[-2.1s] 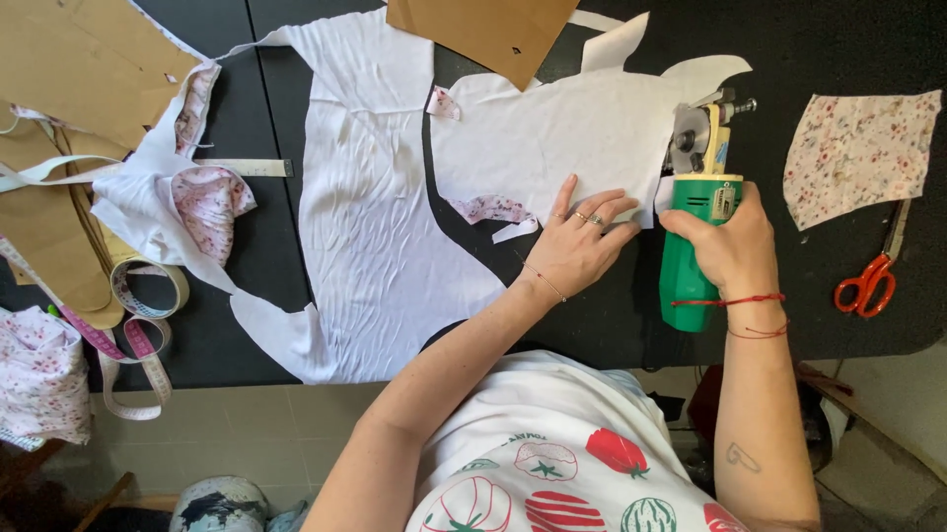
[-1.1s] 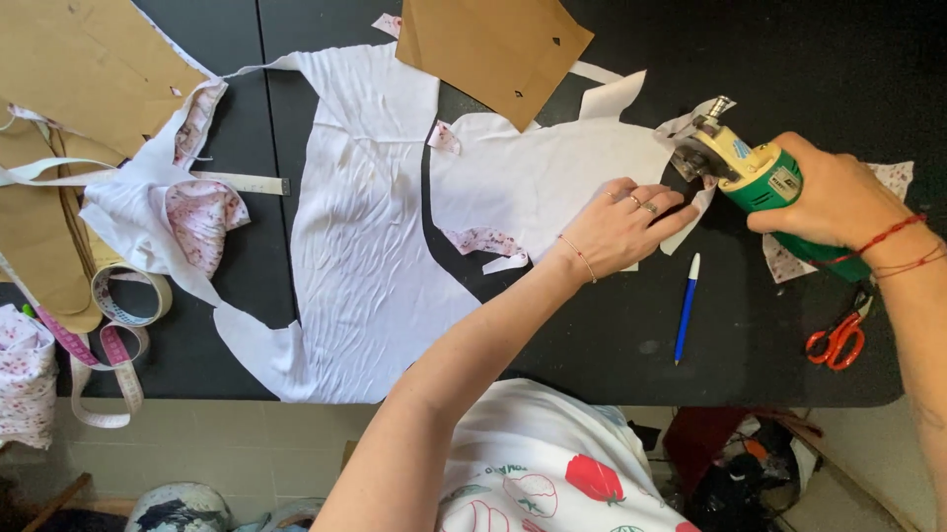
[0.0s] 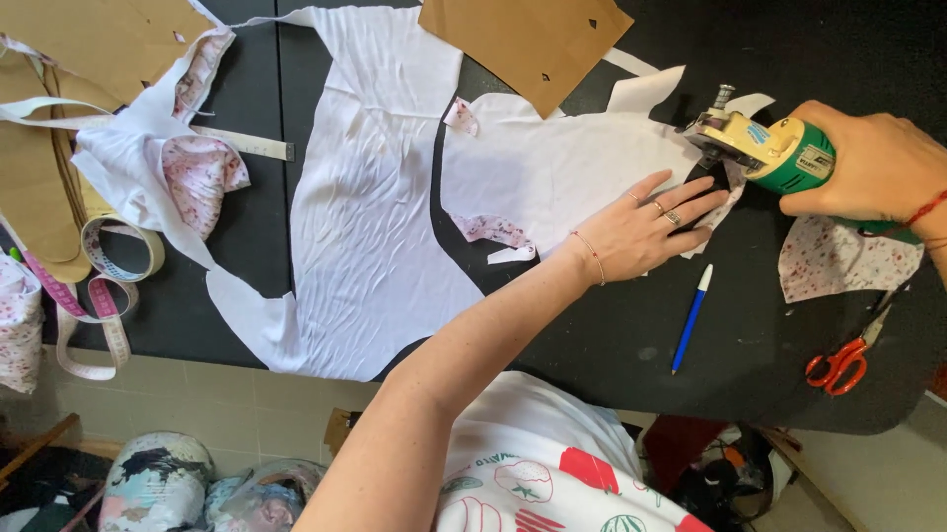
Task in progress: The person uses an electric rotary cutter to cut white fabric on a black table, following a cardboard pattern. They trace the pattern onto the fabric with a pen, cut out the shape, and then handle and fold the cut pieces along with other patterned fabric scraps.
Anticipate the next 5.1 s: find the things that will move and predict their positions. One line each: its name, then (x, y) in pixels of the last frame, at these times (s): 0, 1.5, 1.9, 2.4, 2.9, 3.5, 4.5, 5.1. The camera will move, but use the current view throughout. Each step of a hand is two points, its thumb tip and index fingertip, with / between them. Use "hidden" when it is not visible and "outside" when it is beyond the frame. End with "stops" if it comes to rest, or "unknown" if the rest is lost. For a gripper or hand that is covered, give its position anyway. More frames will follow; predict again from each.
green electric rotary cutter: (792, 158) (746, 115) (730, 95) (711, 83) (681, 86) (634, 101) (645, 336) (554, 353)
left hand: (675, 238)/(702, 231) (671, 243)/(696, 230) (665, 241)/(690, 229) (669, 232)/(681, 231) (672, 234)/(686, 231) (675, 235)/(696, 234) (506, 232)/(530, 195) (505, 249)/(526, 246)
right hand: (785, 204)/(791, 126) (749, 167)/(742, 83) (746, 147)/(725, 66) (737, 126)/(698, 52) (715, 126)/(670, 58) (675, 141)/(625, 62) (614, 365)/(657, 312) (509, 351)/(574, 339)

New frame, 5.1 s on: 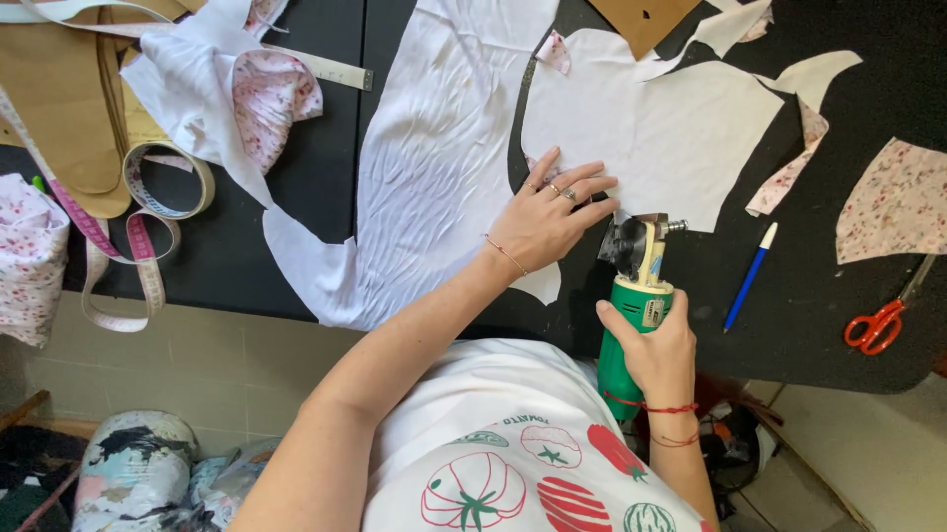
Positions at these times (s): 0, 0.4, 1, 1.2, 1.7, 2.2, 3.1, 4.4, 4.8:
green electric rotary cutter: (636, 310) (639, 295) (652, 251) (660, 238) (667, 188) (678, 203) (883, 332) (799, 336) (799, 336)
blue pen with white cap: (750, 276) (750, 276) (750, 276) (750, 276) (750, 276) (750, 276) (750, 276) (688, 197) outside
brown cardboard pattern with two holes: (645, 15) (645, 15) (645, 15) (645, 15) (645, 15) (645, 15) (645, 15) (645, 15) outside
bunch of white and floral fabric offcuts: (582, 111) (582, 111) (582, 111) (582, 111) (582, 111) (579, 115) (827, 42) hidden hidden
large wrinkled white fabric: (441, 166) (441, 166) (441, 166) (441, 166) (441, 166) (441, 166) (441, 166) (441, 166) (443, 197)
left hand: (592, 206)/(616, 202) (593, 206)/(610, 206) (594, 205)/(607, 202) (595, 205)/(606, 203) (595, 205)/(602, 205) (595, 202)/(606, 181) (832, 63)/(837, 21) (243, 380)/(171, 384) (305, 289)/(270, 285)
right hand: (595, 306)/(651, 299) (599, 290)/(655, 285) (606, 250)/(669, 237) (612, 236)/(676, 219) (623, 195)/(686, 172) (636, 223)/(694, 188) (808, 332)/(892, 333) (661, 187)/(663, 167) outside

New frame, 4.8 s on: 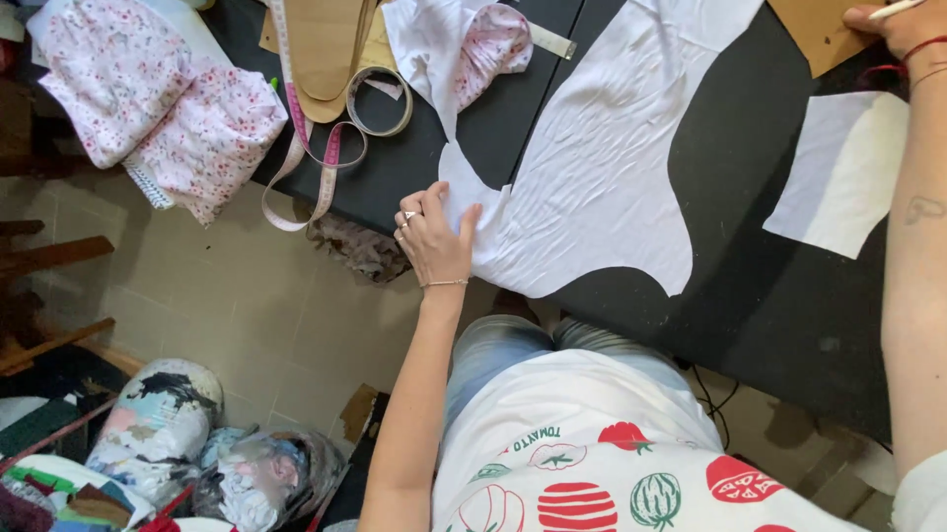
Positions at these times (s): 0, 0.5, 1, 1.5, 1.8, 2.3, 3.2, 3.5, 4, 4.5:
blue pen with white cap: (903, 6) (773, 47) (613, 99) (702, 90) (704, 104) (671, 91) (677, 90) (676, 91) (735, 67) (720, 137)
brown cardboard pattern with two holes: (829, 24) (732, 92) (607, 180) (608, 171) (608, 177) (598, 162) stops
large wrinkled white fabric: (599, 163) (611, 167) (584, 123) (580, 105) (582, 110) (655, 204) (661, 208) (662, 206) (652, 190) (659, 211)
left hand: (471, 205)/(445, 191) (456, 194)/(450, 199) (534, 205)/(535, 190) (556, 213)/(533, 173) (548, 208)/(518, 174) (549, 213)/(521, 185) (550, 216)/(523, 185) (547, 216)/(534, 191) (630, 215)/(640, 156) (630, 216)/(629, 142)

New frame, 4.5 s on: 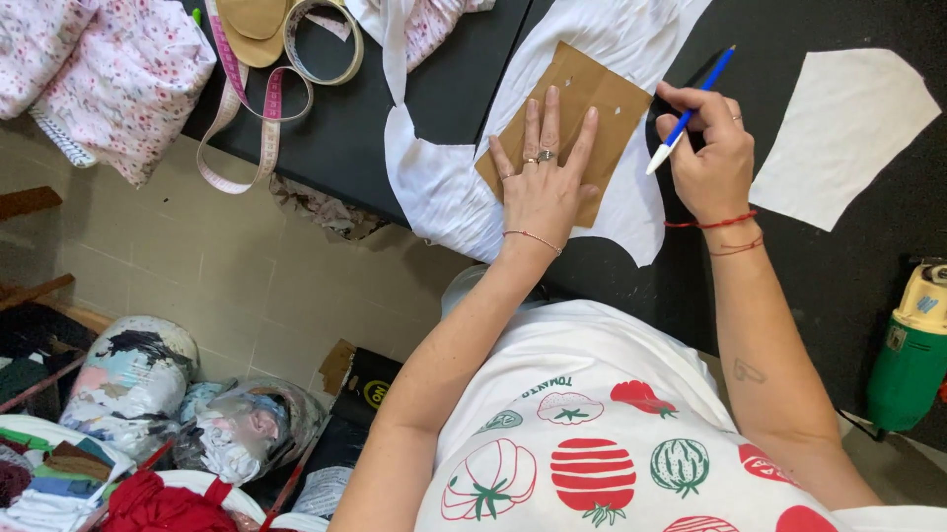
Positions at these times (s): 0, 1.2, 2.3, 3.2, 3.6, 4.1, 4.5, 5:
blue pen with white cap: (691, 109) (658, 77) (561, 75) (509, 214) (576, 235) (657, 215) (670, 196) (713, 90)
left hand: (594, 190)/(593, 111) (594, 190)/(602, 74) (553, 231)/(536, 171) (471, 152)/(491, 161) (469, 151)/(494, 162) (559, 155)/(565, 165) (580, 170)/(607, 146) (577, 221)/(640, 105)
right hand: (667, 118)/(664, 93) (631, 65)/(624, 64) (543, 91)/(541, 92) (507, 195)/(496, 189) (568, 224)/(554, 226) (623, 215)/(614, 212) (640, 208)/(640, 202) (671, 110)/(674, 105)

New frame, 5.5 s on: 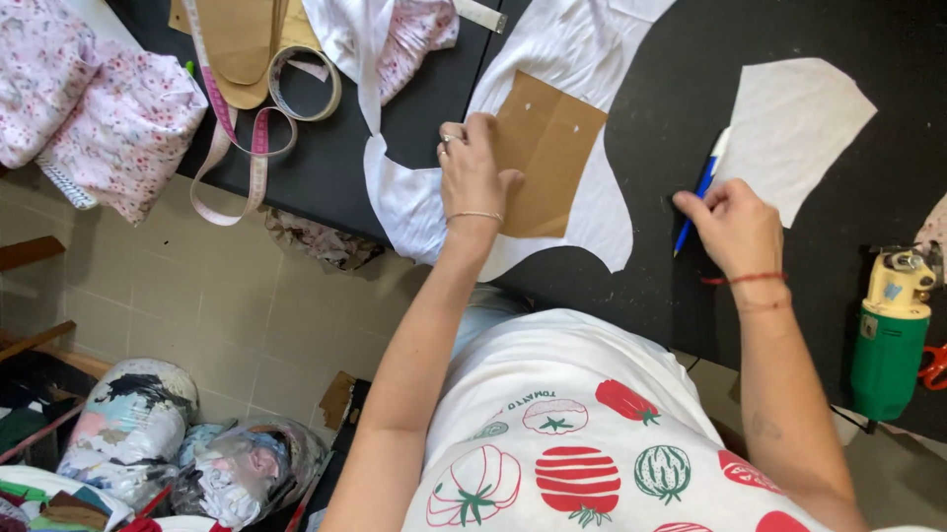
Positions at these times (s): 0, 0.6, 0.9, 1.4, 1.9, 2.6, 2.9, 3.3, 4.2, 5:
green electric rotary cutter: (892, 334) (895, 327) (900, 336) (665, 378) (572, 331) (568, 292) (571, 268) (578, 225) (688, 156) (651, 106)
blue pen with white cap: (700, 192) (706, 227) stops
brown cardboard pattern with two holes: (542, 155) (551, 158) (722, 120) (785, 135) stops
large wrinkled white fabric: (595, 185) (595, 185) (595, 185) (595, 185) (506, 164) (500, 156) (497, 156) (496, 151) (492, 114) (492, 114)
left hand: (517, 181)/(489, 130) (523, 151)/(503, 147) (734, 118)/(706, 113) (575, 232)/(558, 231) (526, 252)/(511, 246) (520, 244)/(512, 246) (519, 242)/(511, 246) (514, 238)/(508, 245) (561, 169)/(566, 146) (566, 164)/(577, 143)
right hand: (688, 194)/(715, 212) (851, 331)/(929, 332) (862, 334)/(924, 338) (641, 375)/(663, 364) (535, 325)/(582, 321) (530, 284)/(577, 283) (538, 257)/(581, 258) (548, 216)/(583, 221) (674, 190)/(689, 153) (642, 142)/(651, 104)

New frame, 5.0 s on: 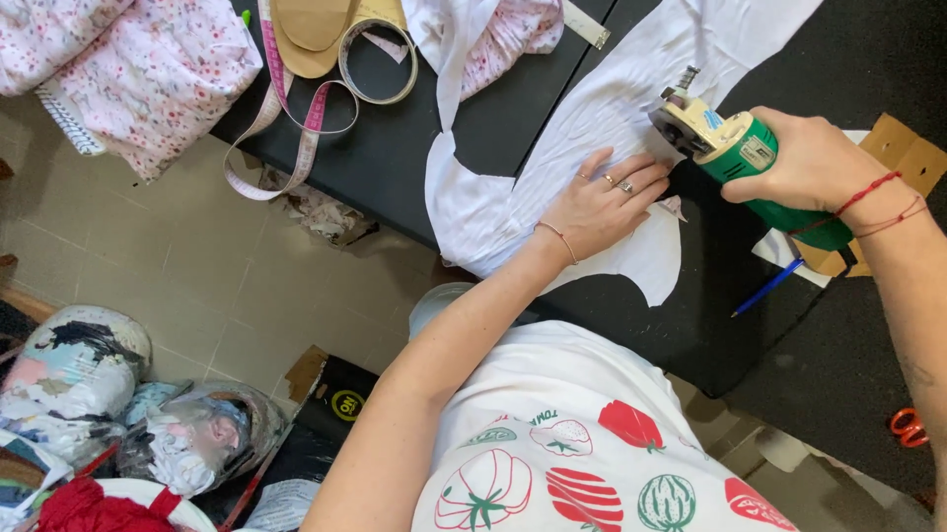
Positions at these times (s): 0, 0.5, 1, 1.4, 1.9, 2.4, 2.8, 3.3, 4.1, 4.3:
green electric rotary cutter: (747, 158) (717, 125) (690, 103) (669, 102) (687, 350) (705, 301) (700, 287) (679, 278) (614, 289) (601, 287)
large wrinkled white fabric: (596, 136) (596, 136) (596, 136) (596, 136) (570, 207) (573, 210) (570, 212) (567, 211) (540, 202) (532, 197)
left hand: (646, 200)/(665, 181) (645, 198)/(665, 179) (643, 202)/(662, 178) (636, 211)/(659, 197) (542, 287)/(556, 292) (541, 283)/(565, 286) (534, 285)/(561, 291) (535, 285)/(559, 291) (520, 294)/(529, 303) (523, 300)/(522, 302)
right hand: (728, 191)/(740, 153) (701, 163)/(722, 129) (678, 144)/(690, 103) (652, 138)/(676, 85) (677, 380)/(679, 333) (698, 335)/(702, 292) (699, 325)/(697, 276) (681, 316)/(673, 264) (602, 320)/(623, 283) (571, 317)/(603, 270)

